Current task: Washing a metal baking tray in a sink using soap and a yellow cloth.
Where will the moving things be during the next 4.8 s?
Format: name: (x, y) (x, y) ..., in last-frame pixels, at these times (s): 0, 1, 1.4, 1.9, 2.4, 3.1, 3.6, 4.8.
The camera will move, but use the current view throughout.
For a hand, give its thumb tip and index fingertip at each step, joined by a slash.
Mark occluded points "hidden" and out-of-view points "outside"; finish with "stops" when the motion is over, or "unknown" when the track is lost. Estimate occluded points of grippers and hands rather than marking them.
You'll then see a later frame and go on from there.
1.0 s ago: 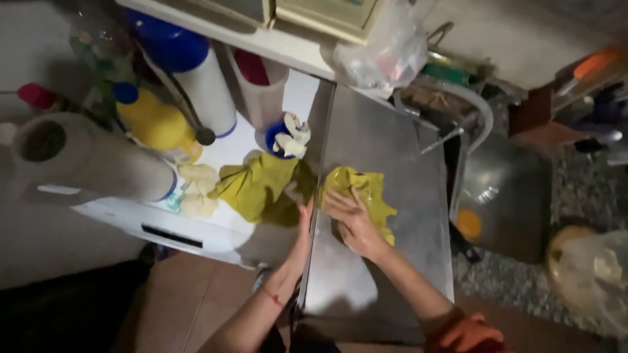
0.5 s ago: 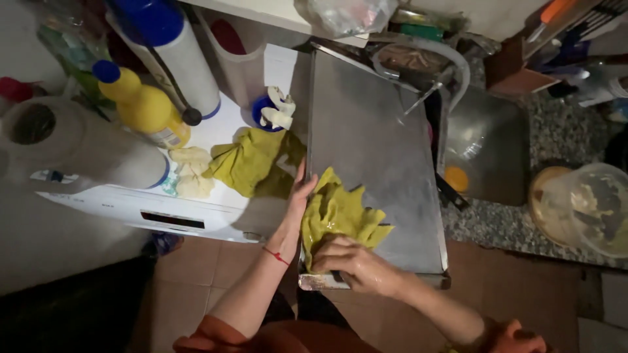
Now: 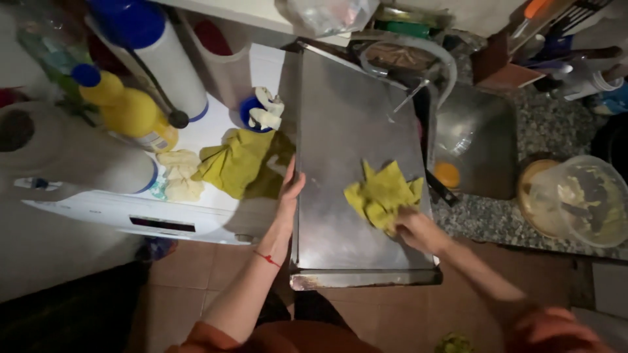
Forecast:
yellow cleaning cloth: (384, 196) (415, 232) (403, 167) (388, 86) (365, 133) (376, 122) (348, 191) (392, 166)
left hand: (302, 173)/(300, 153) (310, 176)/(306, 155) (303, 176)/(298, 157) (294, 185)/(286, 170) (307, 175)/(301, 157) stops
right hand: (401, 230)/(394, 227) (432, 265)/(428, 259) (423, 192)/(419, 186) (399, 99)/(403, 77) (345, 163)/(349, 154) (388, 145)/(394, 142) (350, 237)/(355, 223) (390, 206)/(391, 202)

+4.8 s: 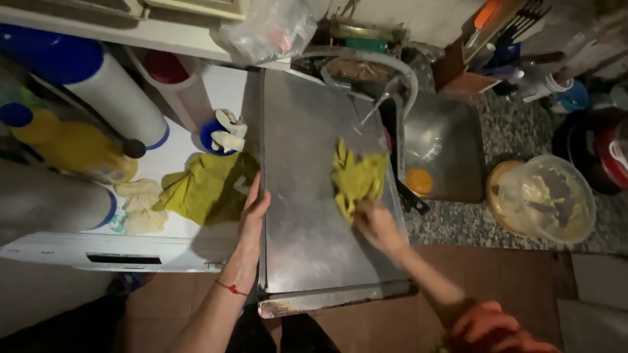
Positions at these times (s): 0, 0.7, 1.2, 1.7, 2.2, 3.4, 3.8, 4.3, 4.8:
yellow cleaning cloth: (357, 178) (311, 224) (375, 246) (368, 243) (373, 183) (359, 104) (363, 114) (362, 121) (342, 135)
left hand: (267, 192)/(262, 173) (272, 195)/(266, 173) (281, 196)/(271, 174) (281, 195)/(274, 173) (279, 192)/(272, 173) (356, 128)/(350, 121) (366, 104)/(372, 111) (379, 116)/(376, 127) (355, 150)/(353, 147)
right hand: (358, 219)/(359, 214) (303, 276)/(307, 260) (406, 288)/(399, 277) (387, 295)/(384, 281) (394, 219)/(387, 196) (370, 114)/(376, 104) (366, 132)/(367, 125) (384, 111)/(384, 108) (356, 135)/(356, 108)

